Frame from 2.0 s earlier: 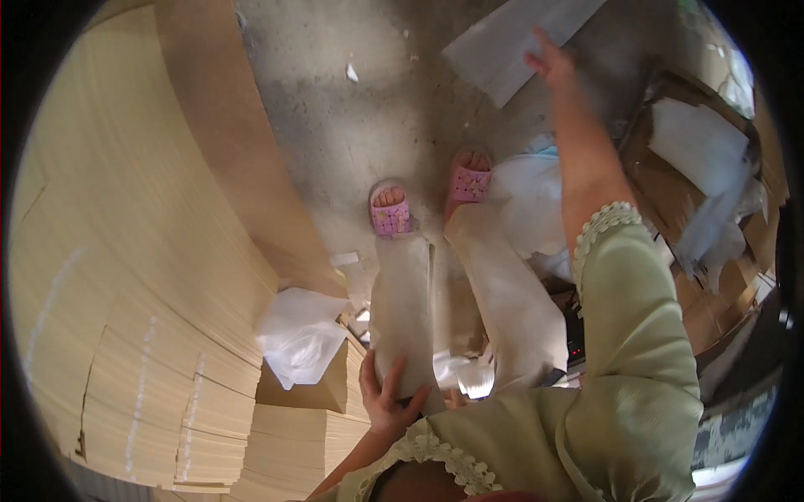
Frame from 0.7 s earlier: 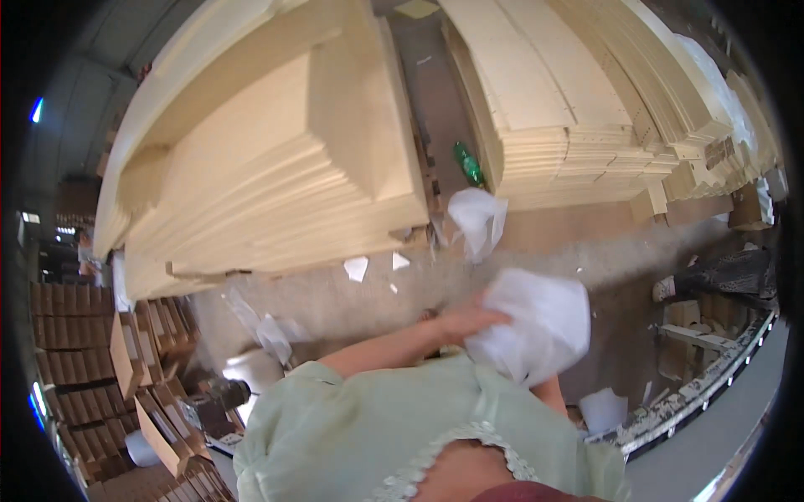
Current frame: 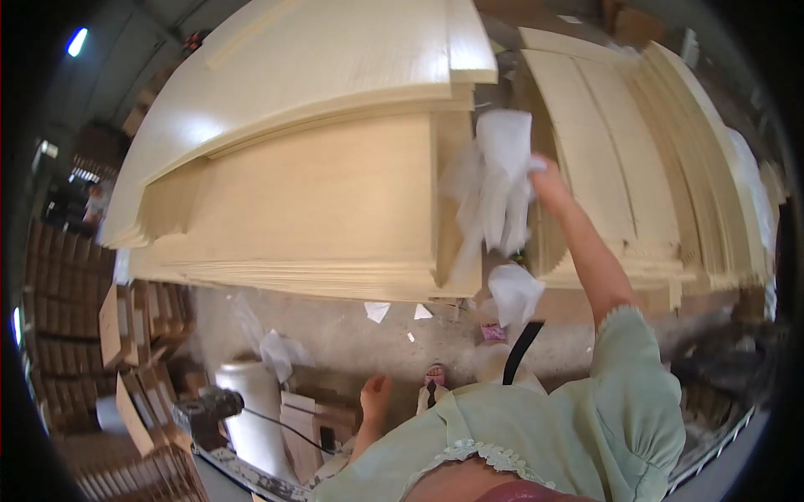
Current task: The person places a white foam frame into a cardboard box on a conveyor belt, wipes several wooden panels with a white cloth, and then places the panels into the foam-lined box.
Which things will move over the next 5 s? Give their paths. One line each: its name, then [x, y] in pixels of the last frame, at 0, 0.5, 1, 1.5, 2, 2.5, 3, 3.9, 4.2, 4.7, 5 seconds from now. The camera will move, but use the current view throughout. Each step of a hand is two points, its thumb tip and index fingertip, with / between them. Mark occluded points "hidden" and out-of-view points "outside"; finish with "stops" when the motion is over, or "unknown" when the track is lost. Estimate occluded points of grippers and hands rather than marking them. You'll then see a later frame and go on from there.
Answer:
small white wiping cloth: [498, 182] [494, 147] [459, 368] [360, 128] [213, 290] [260, 181] [310, 154] [164, 240] [212, 338] [214, 206] [241, 204]
left hand: [389, 379]/[383, 376] [446, 441]/[440, 438] [404, 435]/[400, 432] [419, 457]/[415, 457] [372, 440]/[374, 440] [330, 416]/[332, 414] [329, 437]/[330, 436] [297, 434]/[299, 434] [254, 397]/[257, 397] [213, 343]/[216, 342] [178, 321]/[181, 320]
right hand: [529, 176]/[516, 157] [450, 156]/[453, 147] [465, 356]/[460, 350] [384, 143]/[393, 117] [222, 303]/[216, 293] [275, 232]/[278, 217] [318, 220]/[317, 204] [161, 250]/[160, 235] [200, 323]/[200, 319] [209, 216]/[210, 201] [238, 221]/[240, 206]

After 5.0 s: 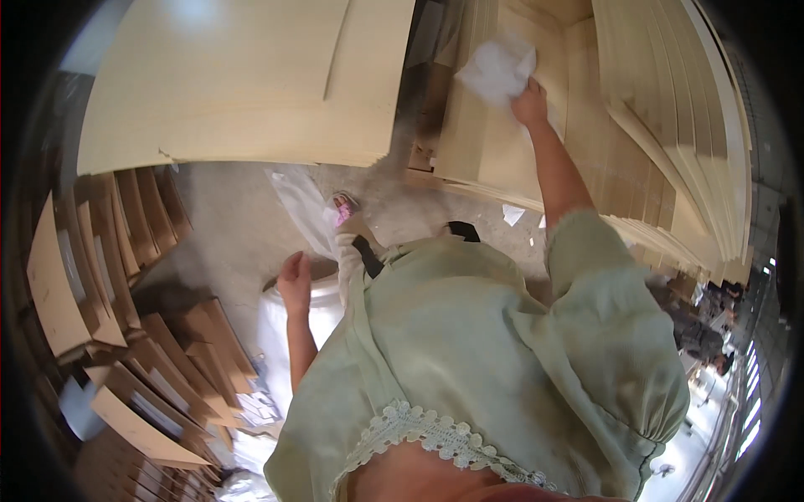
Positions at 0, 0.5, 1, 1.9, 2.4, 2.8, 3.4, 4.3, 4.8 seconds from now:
small white wiping cloth: [498, 69] [528, 192] [510, 241] [561, 31] [429, 71] [530, 24] [466, 9] [532, 110] [448, 243]
left hand: [304, 258]/[301, 254] [253, 128]/[254, 126] [270, 93]/[270, 90] [248, 58]/[244, 46] unknown
right hand: [510, 97]/[517, 80] [544, 210]/[552, 190] [516, 245]/[522, 245] [546, 30]/[558, 38] [426, 97]/[427, 99] [550, 31]/[557, 35] [494, 30]/[502, 30] [540, 116]/[541, 118] [471, 262]/[486, 253]

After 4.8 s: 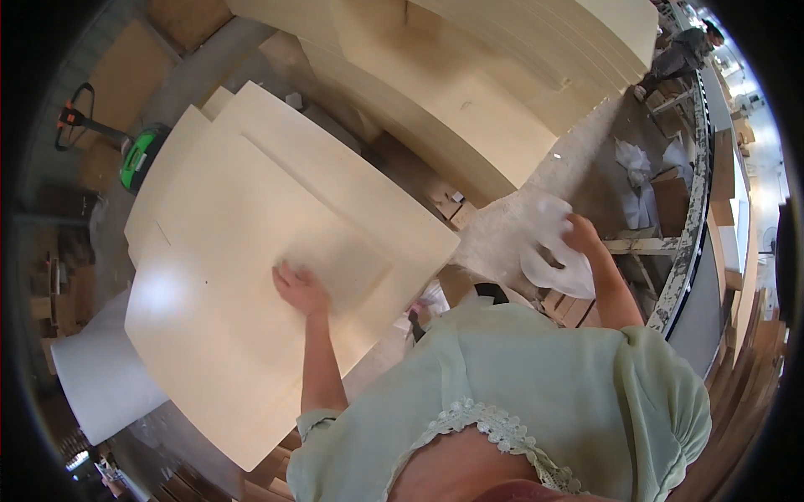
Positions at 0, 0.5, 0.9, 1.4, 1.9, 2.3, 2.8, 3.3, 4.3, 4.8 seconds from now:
small white wiping cloth: [540, 238] [429, 254] [424, 248] [432, 246] [439, 254] [437, 253] [447, 233] [420, 146] [592, 256] [627, 228]
left hand: [303, 262]/[285, 257] [382, 294]/[378, 283] [403, 316]/[394, 311] [408, 312]/[399, 307] [418, 313]/[406, 308] [408, 309]/[398, 303] [445, 258]/[427, 231] [398, 307]/[394, 303] [537, 228]/[531, 223] [602, 181]/[598, 175]
right hand: [564, 232]/[564, 217] [468, 114]/[470, 112] [459, 115]/[461, 112] [461, 111]/[464, 106] [465, 146]/[466, 147] [544, 239]/[542, 233] [427, 248]/[418, 223] [430, 144]/[421, 126] [583, 241]/[588, 237] [622, 216]/[626, 219]

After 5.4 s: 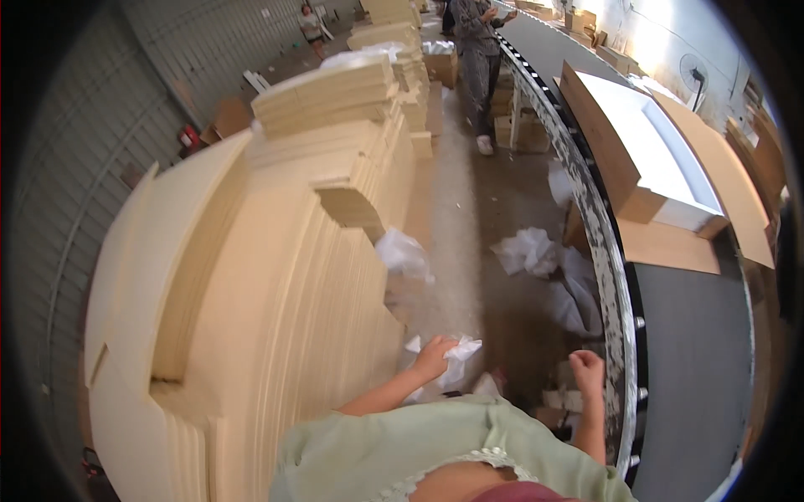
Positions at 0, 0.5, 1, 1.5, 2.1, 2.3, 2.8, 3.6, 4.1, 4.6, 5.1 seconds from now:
small white wiping cloth: [452, 360] [409, 239] [420, 217] hidden hidden hidden hidden hidden hidden hidden hidden
foam-lined cardboard box: [647, 157] [647, 157] [631, 144] [642, 191] [670, 303] [681, 338] [704, 354] stops
left hand: [441, 362]/[453, 349] [415, 259]/[413, 240] [508, 224]/[507, 223] [553, 124]/[547, 132] [603, 235]/[594, 241] [646, 299]/[637, 296] [671, 392]/[678, 387] [529, 464]/[524, 472] [450, 490]/[446, 495] outside outside
right hand: [571, 355]/[572, 355] [638, 185]/[642, 179] [620, 184]/[625, 184] [649, 284]/[652, 278] [643, 473]/[650, 471] outside outside [470, 489]/[471, 501] [372, 487]/[369, 496] outside outside

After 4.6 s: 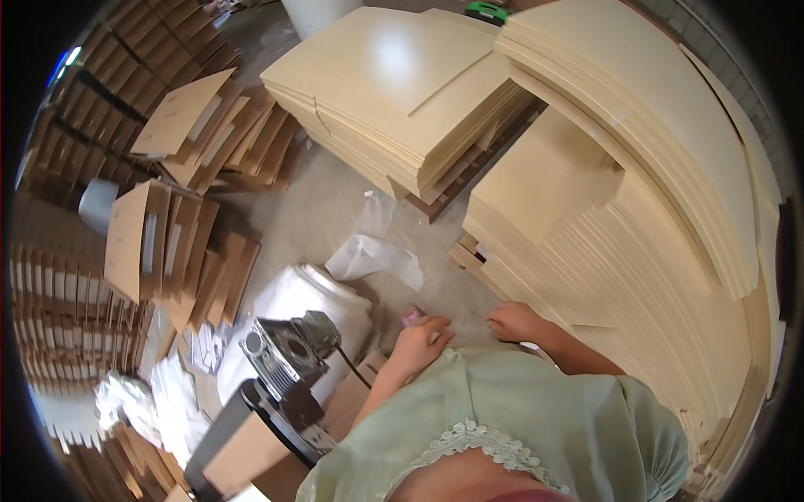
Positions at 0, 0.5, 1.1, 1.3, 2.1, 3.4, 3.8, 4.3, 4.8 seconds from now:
light wooden panel: [374, 63] [374, 63] [374, 63] [368, 54] [361, 68] [332, 95] [261, 135] [203, 334] outside
left hand: [450, 336]/[447, 324] [363, 272]/[362, 264] [325, 141]/[327, 144] [320, 130]/[313, 140] [314, 110]/[324, 119] [258, 121]/[266, 124] [197, 190]/[205, 191] [226, 427]/[231, 423] outside
right hand: [494, 327]/[492, 325] [420, 216]/[418, 212] [424, 119]/[440, 116] [415, 114]/[433, 116] [348, 133]/[340, 142] [502, 119]/[515, 133] unknown

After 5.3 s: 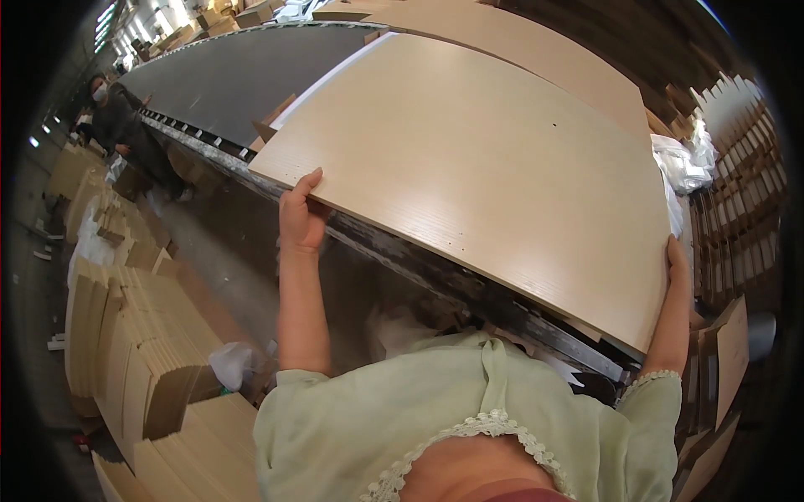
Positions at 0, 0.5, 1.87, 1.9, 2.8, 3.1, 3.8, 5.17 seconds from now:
light wooden panel: [484, 169] [437, 129] [494, 146] [494, 146] [494, 146] hidden hidden hidden
large white foam sheet: [623, 338] [623, 338] [623, 338] [623, 338] [623, 338] [623, 338] [590, 355] [656, 388]
left hand: [316, 170]/[321, 162] [314, 109]/[320, 106] [482, 284]/[491, 281] [480, 297]/[489, 294] [613, 390]/[614, 387] [627, 340]/[629, 325] [531, 482]/[521, 481] [623, 432]/[625, 425]
right hand: [671, 235]/[667, 242] [631, 182]/[630, 195] [445, 441]/[449, 439] [444, 447]/[447, 444] [523, 474]/[523, 472] [562, 462]/[561, 462] [580, 403]/[580, 406] [657, 446]/[659, 438]

